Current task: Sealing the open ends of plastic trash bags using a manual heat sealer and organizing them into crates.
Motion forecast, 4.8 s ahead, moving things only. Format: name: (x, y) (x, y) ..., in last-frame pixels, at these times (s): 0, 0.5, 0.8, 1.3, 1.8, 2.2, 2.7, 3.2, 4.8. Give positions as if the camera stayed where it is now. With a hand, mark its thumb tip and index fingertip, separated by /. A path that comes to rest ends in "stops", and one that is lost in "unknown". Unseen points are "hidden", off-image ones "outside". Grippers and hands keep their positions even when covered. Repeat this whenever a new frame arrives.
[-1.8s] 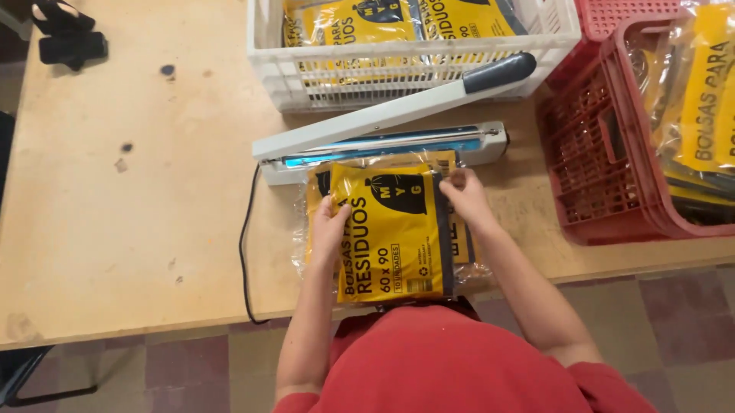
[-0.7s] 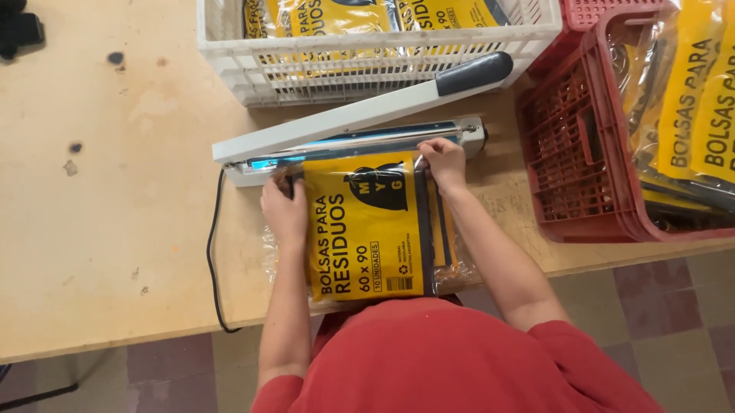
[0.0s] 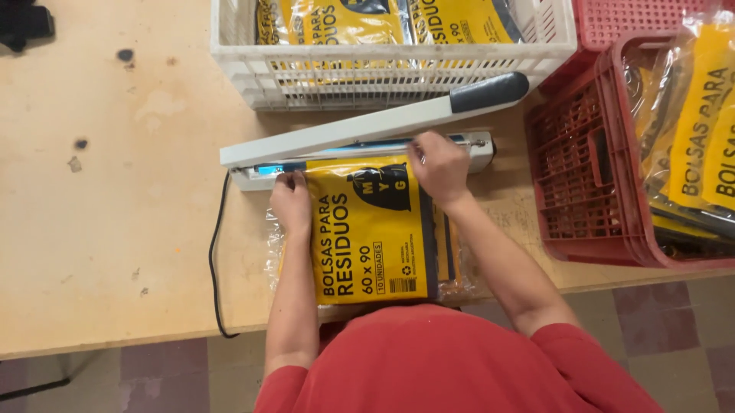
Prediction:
white heat sealer arm with dark handle: (377, 123) (361, 145) (360, 146) (358, 146) (358, 146) (363, 143) (373, 127) stops
yellow 60x90 trash bag pack: (370, 229) (368, 227) (368, 231) (369, 235) (369, 234) (371, 226) (367, 227) (370, 241) outside
left hand: (299, 174)/(302, 178) (293, 174)/(295, 178) (310, 184)/(309, 192) (322, 198)/(317, 202) (337, 201)/(321, 204) (341, 204)/(332, 208) (325, 222)/(331, 214) (305, 202)/(306, 200) (313, 199)/(316, 198)
right hand: (410, 146)/(415, 149) (388, 138)/(395, 136) (387, 139)/(393, 136) (388, 138)/(394, 135) (385, 136)/(394, 135) (387, 131)/(393, 129) (422, 174)/(432, 159) (429, 178)/(432, 180) outside

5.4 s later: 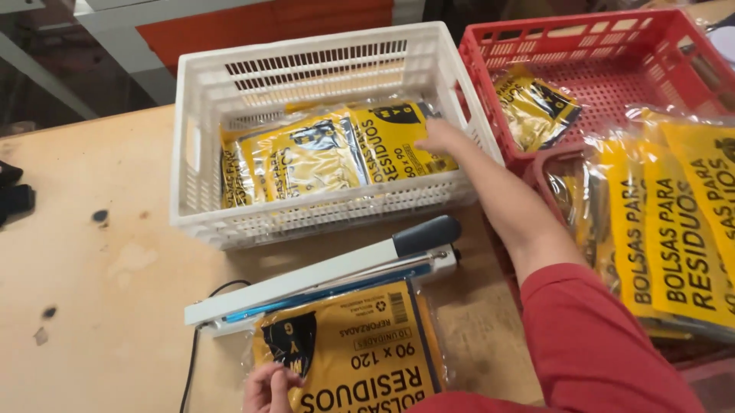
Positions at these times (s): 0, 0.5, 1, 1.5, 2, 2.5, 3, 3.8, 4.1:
yellow 60x90 trash bag pack: (404, 142) (397, 147) (391, 142) (435, 38) (346, 371) (361, 382) (356, 377) (351, 355) (351, 358)
right hand: (414, 146)/(422, 147) (408, 153)/(436, 139) (408, 138)/(410, 129) (465, 34)/outside (398, 363)/(400, 334) (398, 302)/(401, 292) (397, 289)/(399, 292) (332, 254)/(346, 249) (345, 260)/(354, 255)

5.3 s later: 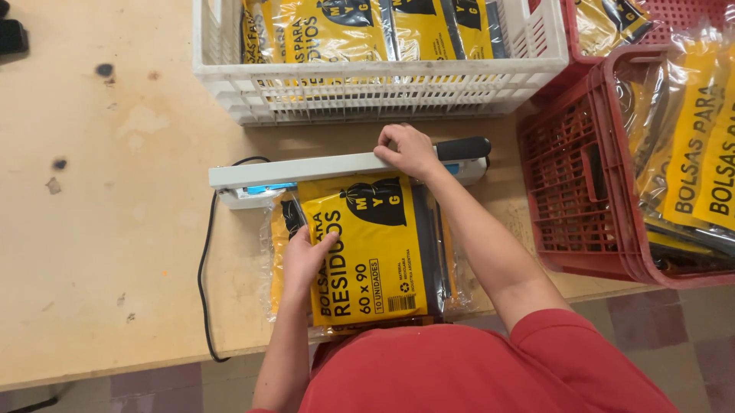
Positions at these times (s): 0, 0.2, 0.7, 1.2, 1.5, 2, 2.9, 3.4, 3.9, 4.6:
white heat sealer arm with dark handle: (350, 164) (354, 164) (367, 145) (367, 145) (367, 145) (367, 145) (365, 154) (354, 166) (357, 168) (361, 166)
yellow 60x90 trash bag pack: (367, 247) (369, 250) (372, 251) (379, 272) (384, 274) (379, 269) (366, 247) (363, 249) (368, 252) (368, 255)
left hand: (342, 236)/(330, 238) (345, 239)/(334, 238) (337, 249)/(332, 236) (328, 235)/(326, 228) (319, 213)/(321, 210) (308, 212)/(318, 206) (289, 196)/(302, 205) (292, 203)/(298, 212) (329, 224)/(329, 224) (345, 231)/(321, 227)
right hand: (374, 150)/(383, 149) (375, 149)/(384, 147) (423, 223)/(438, 203) (435, 217)/(435, 208) (436, 195)/(430, 191) (430, 181)/(432, 186) (368, 135)/(384, 142) (370, 152)/(384, 151) stops

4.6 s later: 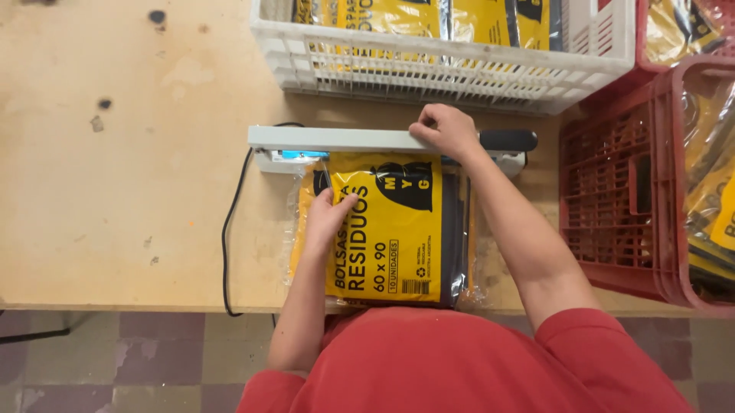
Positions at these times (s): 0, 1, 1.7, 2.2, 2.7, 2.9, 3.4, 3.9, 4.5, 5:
white heat sealer arm with dark handle: (393, 140) (400, 100) stops
yellow 60x90 trash bag pack: hidden hidden (394, 241) (402, 239) (406, 215) (408, 205) (421, 200) stops
left hand: (370, 198)/(345, 193) (329, 224)/(326, 204) (360, 230)/(328, 218) (352, 230)/(350, 233) (355, 196)/(339, 184) (380, 232)/(362, 202) (330, 408)/(333, 402) outside/(44, 410) outside outside/(15, 293)
right hand: (409, 127)/(421, 128) (447, 239)/(453, 239) unknown

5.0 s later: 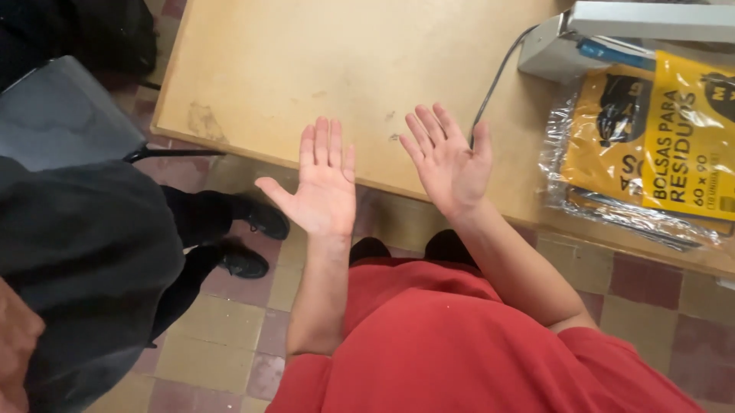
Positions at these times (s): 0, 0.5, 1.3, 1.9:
left hand: (257, 183)/(309, 129) (267, 215)/(307, 233) (287, 193)/(286, 140) (342, 221)/(350, 227)
right hand: (485, 125)/(434, 107) (421, 168)/(420, 210) (348, 160)/(358, 110) (397, 218)/(392, 185)

